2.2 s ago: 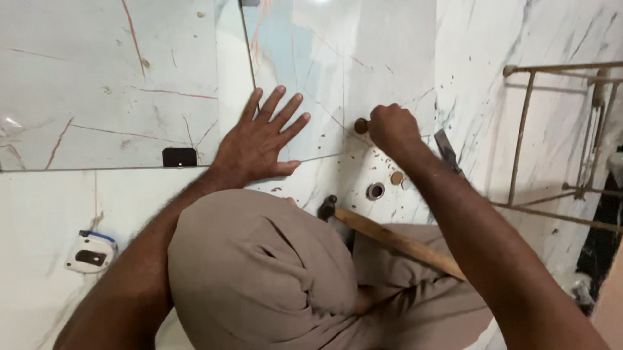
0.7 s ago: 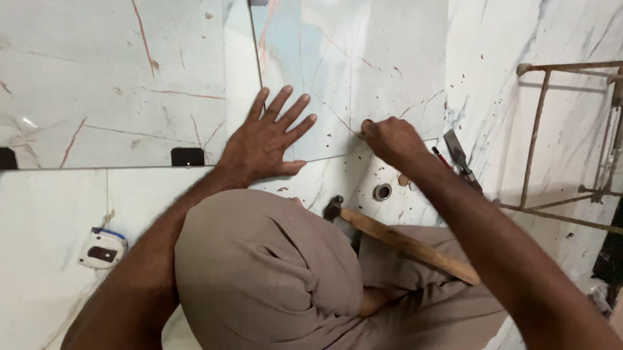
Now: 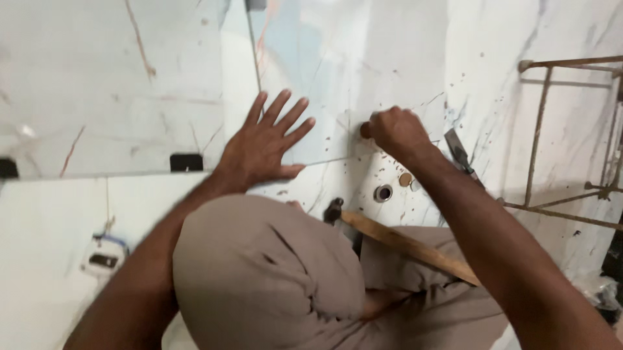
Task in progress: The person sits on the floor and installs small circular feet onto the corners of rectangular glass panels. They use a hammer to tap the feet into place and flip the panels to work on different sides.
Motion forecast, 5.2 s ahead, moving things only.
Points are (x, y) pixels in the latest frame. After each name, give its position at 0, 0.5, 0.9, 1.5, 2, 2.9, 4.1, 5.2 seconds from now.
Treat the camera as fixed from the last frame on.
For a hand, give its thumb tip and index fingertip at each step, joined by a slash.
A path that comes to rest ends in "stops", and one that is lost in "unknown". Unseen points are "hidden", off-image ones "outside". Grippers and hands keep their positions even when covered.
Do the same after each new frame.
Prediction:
light marbled panel with round hole: (352, 66) (352, 66) (352, 66) (352, 66) (352, 87) outside (307, 93) (305, 63)
round metal ring fitting: (383, 193) (383, 193) (383, 193) (383, 193) (383, 193) (383, 193) (383, 193) (343, 129)
left hand: (301, 170)/(312, 119) (301, 170)/(313, 119) (300, 172)/(314, 121) (296, 174)/(304, 129) (252, 97)/(211, 86) (619, 282)/(617, 270) (233, 100)/(198, 95) (344, 87)/(321, 84)
right hand: (374, 136)/(369, 135) (378, 131)/(386, 138) (366, 133)/(382, 144) (370, 179)/(370, 182) (387, 159)/(409, 145) (477, 187)/(476, 166) (377, 155)/(366, 164) (313, 139)/(320, 113)

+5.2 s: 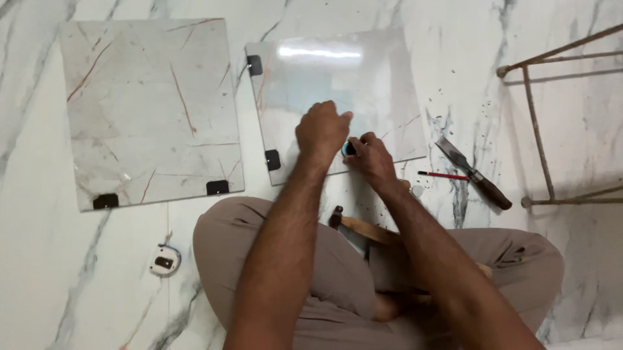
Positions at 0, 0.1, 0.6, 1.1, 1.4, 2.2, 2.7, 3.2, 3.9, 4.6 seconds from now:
round metal ring fitting: (349, 149) (351, 149) (354, 147) (355, 153) (358, 153) (360, 151) (354, 153) (356, 154) (362, 188) (356, 204)
wooden-handled hammer: (385, 236) (385, 236) (385, 236) (385, 236) (385, 236) (385, 236) (385, 236) (385, 236) (400, 254) (372, 246)
left hand: (350, 115)/(335, 117) (351, 121)/(337, 122) (346, 159)/(347, 143) (335, 157)/(339, 151) (342, 163)/(346, 145) (347, 156)/(342, 138) (343, 159)/(340, 146) (348, 159)/(344, 145) (359, 185)/(358, 176) (117, 152)/(127, 157)
right hand: (346, 161)/(349, 139) (346, 162)/(349, 143) (403, 186)/(404, 167) (430, 212)/(428, 189) (426, 220)/(423, 197) (404, 164)/(419, 145) (414, 149)/(424, 144) (417, 157)/(423, 148) (406, 266)/(400, 251) (376, 240)/(372, 226)

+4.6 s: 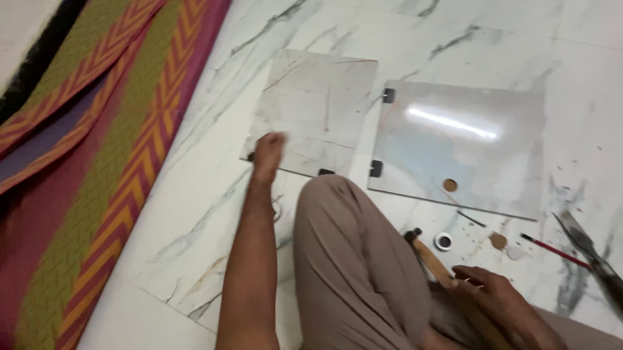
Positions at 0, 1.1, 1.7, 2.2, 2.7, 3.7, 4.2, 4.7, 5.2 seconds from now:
light marbled panel with round hole: (459, 148) (459, 148) (459, 148) (503, 145) (545, 147) (534, 180) outside (576, 169) (432, 118)
marbled panel with dark blue reverse: (313, 115) (313, 104) (349, 104) hidden hidden (354, 113) (385, 119) (398, 124) (412, 194)
left hand: (282, 136)/(285, 142) (254, 124)/(246, 125) (331, 131)/(329, 127) (503, 205)/(508, 193) (518, 216)/(530, 200) (316, 158)/(335, 138) (395, 174)/(407, 142) (393, 180)/(389, 173) (365, 128)/(352, 125)
right hand: (456, 280)/(456, 270) (356, 172)/(360, 161) (495, 220)/(521, 214) (481, 211)/(507, 200) (506, 249)/(532, 230) outside outside outside/(617, 264) (490, 175)/(495, 173)

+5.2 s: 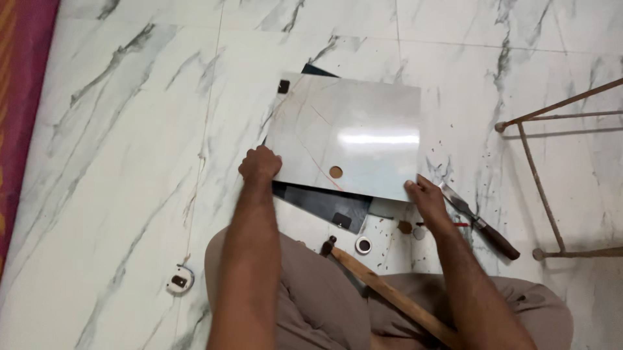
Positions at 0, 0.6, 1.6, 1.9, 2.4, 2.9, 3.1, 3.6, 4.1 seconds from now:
left hand: (279, 158)/(263, 155) (290, 183)/(266, 162) (368, 245)/(368, 229) (365, 249)/(370, 233) (370, 242)/(371, 235) (377, 253)/(374, 240) (381, 254)/(376, 238) (381, 241)/(380, 225) (373, 238)/(371, 224)
right hand: (410, 183)/(412, 179) (389, 245)/(395, 226) (403, 254)/(407, 252) (404, 252)/(410, 251) (403, 252)/(410, 250) (406, 252)/(412, 249) (406, 250)/(413, 249) (394, 244)/(392, 224) (389, 251)/(395, 227)

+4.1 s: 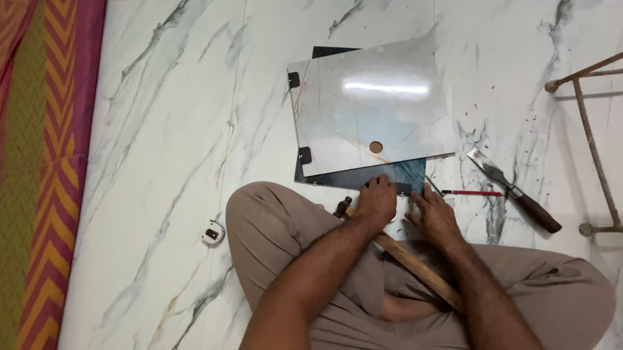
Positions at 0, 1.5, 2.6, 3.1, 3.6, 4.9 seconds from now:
left hand: (390, 203)/(388, 190) (373, 169)/(362, 161) (445, 145)/(438, 142) unknown
right hand: (408, 216)/(415, 193) (336, 173)/(337, 160) (461, 212)/(471, 207) unknown

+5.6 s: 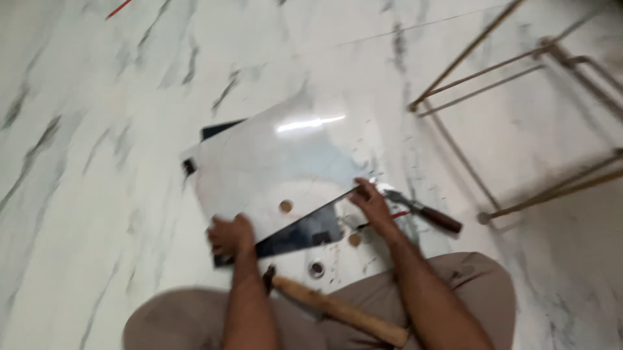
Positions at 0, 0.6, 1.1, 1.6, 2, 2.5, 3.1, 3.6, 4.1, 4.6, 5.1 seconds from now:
light marbled panel with round hole: (277, 170) (284, 194) (309, 170) (261, 143) (226, 223) (160, 328) (197, 331) (203, 318) stops
round metal ring fitting: (316, 269) (316, 269) (316, 269) (316, 269) (316, 269) (319, 259) (322, 249) (299, 248) (280, 282) (284, 286) (284, 285)
left hand: (240, 217)/(215, 219) (234, 231)/(236, 245) (251, 215)/(260, 225) (306, 237)/(290, 220) (216, 243)/(181, 197) (227, 184)/(175, 160) (208, 193)/(189, 210) (215, 194)/(209, 198) (256, 236)/(249, 222) (287, 299)/(273, 273) (285, 296)/(274, 272)
right hand: (349, 198)/(355, 181) (380, 186)/(386, 178) (361, 199)/(353, 192) (355, 234)/(349, 218) (336, 276)/(331, 254) (302, 268)/(289, 261) (324, 255)/(326, 241) (303, 252)/(297, 244) (279, 276)/(281, 264) (294, 275)/(291, 263) (287, 276)/(285, 274)

